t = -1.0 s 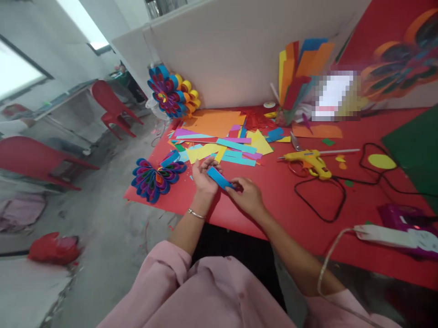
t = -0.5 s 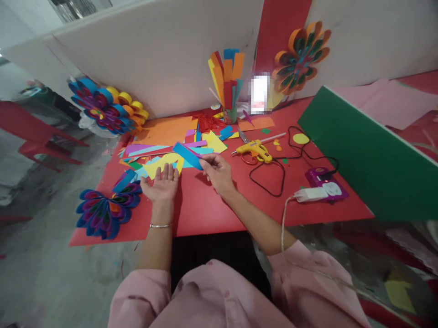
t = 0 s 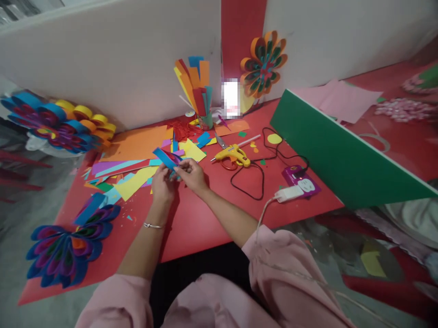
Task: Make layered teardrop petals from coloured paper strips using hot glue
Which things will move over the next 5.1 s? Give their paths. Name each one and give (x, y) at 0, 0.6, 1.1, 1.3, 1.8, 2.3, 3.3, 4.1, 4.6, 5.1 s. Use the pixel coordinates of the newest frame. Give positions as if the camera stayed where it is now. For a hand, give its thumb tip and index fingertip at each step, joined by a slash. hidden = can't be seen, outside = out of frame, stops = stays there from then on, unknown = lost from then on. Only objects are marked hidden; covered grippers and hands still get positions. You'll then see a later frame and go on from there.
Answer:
blue layered teardrop paper petal: (166, 160) (163, 161) (164, 161) (162, 160) (167, 166) (172, 170) (174, 168) (172, 170) (172, 171) (173, 174)
left hand: (169, 167)/(168, 161) (171, 165)/(168, 171) (169, 167)/(167, 168) (170, 167)/(168, 169) (163, 165)/(163, 168) (166, 166)/(169, 169) (170, 170)/(172, 169) (172, 172)/(169, 171) unknown
right hand: (170, 166)/(180, 165) (171, 166)/(177, 168) (172, 171)/(173, 170) (172, 172)/(172, 172) (179, 167)/(177, 164) (172, 167)/(176, 160) (181, 168)/(176, 164) (177, 170)/(176, 167) (178, 170)/(175, 172) (178, 173)/(176, 172)

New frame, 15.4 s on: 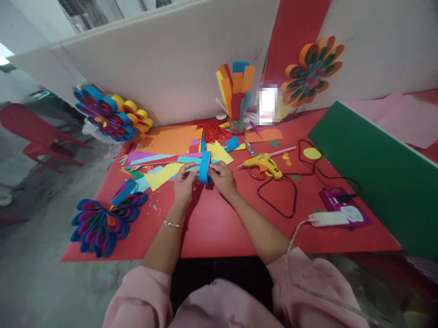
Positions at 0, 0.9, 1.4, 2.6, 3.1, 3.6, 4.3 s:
blue layered teardrop paper petal: (205, 168) (200, 172) (195, 178) (192, 182) (194, 186) (195, 188) (108, 184)
left hand: (198, 168)/(195, 166) (197, 162)/(201, 168) (197, 170)/(193, 168) (184, 175)/(179, 168) (196, 183)/(193, 179) (191, 184)/(195, 182) (103, 187)/(104, 187)
right hand: (208, 169)/(204, 168) (202, 171)/(199, 172) (200, 175)/(196, 174) (199, 174)/(200, 165) (201, 171)/(201, 166) stops

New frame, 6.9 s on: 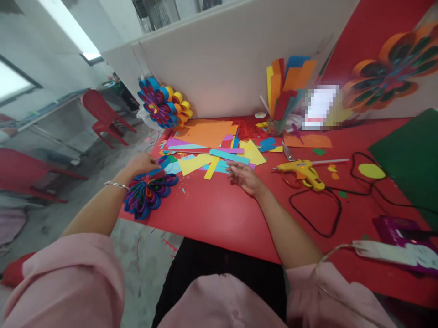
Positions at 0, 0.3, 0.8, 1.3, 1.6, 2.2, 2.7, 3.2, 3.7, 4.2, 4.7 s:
blue layered teardrop paper petal: (164, 161) (169, 162) (204, 176) (219, 163) (240, 150) (238, 150) (237, 149) (237, 149) (237, 150) (235, 151) (231, 154)
fan-shaped partial blue and purple paper flower: (147, 193) (147, 193) (147, 193) (147, 193) (147, 193) (147, 193) (147, 193) (147, 193) (147, 193) (147, 193) (138, 200)
pile of coloured paper strips: (207, 157) (207, 157) (207, 157) (207, 157) (203, 156) (200, 152) (198, 151) (206, 149) (202, 153) stops
left hand: (161, 166)/(153, 169) (169, 168)/(163, 170) (194, 176)/(192, 183) (205, 171)/(202, 172) (218, 183)/(222, 179) (227, 168)/(230, 162) (224, 157)/(224, 161) (199, 160)/(203, 153) (231, 167)/(231, 166) (195, 186)/(197, 186) (145, 191)/(151, 188)
right hand: (229, 167)/(227, 163) (228, 168)/(226, 164) (221, 175)/(223, 167) (223, 176)/(222, 177) (240, 167)/(239, 169) (238, 166)/(235, 169) (237, 166)/(235, 169) (236, 165)/(234, 169) (236, 165)/(235, 168) (235, 167)/(235, 169) (232, 171)/(235, 172)

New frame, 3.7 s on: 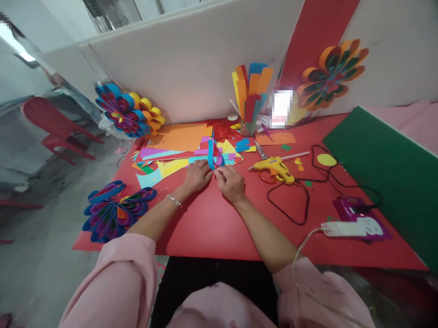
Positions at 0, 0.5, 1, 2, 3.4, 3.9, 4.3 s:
blue layered teardrop paper petal: (214, 155) (212, 156) (209, 160) (208, 159) (229, 177) stops
fan-shaped partial blue and purple paper flower: (115, 216) (115, 216) (110, 225) (113, 219) (93, 227) stops
cluster of three layered paper petals: (138, 201) (138, 201) (140, 202) (141, 199) (216, 212) (207, 213) (207, 213)
left hand: (211, 172)/(211, 170) (176, 198)/(178, 197) (118, 213)/(125, 208) (128, 210)/(138, 209) (207, 214)/(213, 224) (178, 218)/(184, 196) (175, 196)/(179, 181)
right hand: (215, 170)/(214, 173) (215, 172)/(215, 174) (212, 177)/(215, 177) (211, 177)/(214, 177) (234, 195)/(235, 197) (237, 198)/(239, 195) (235, 199)/(236, 198)

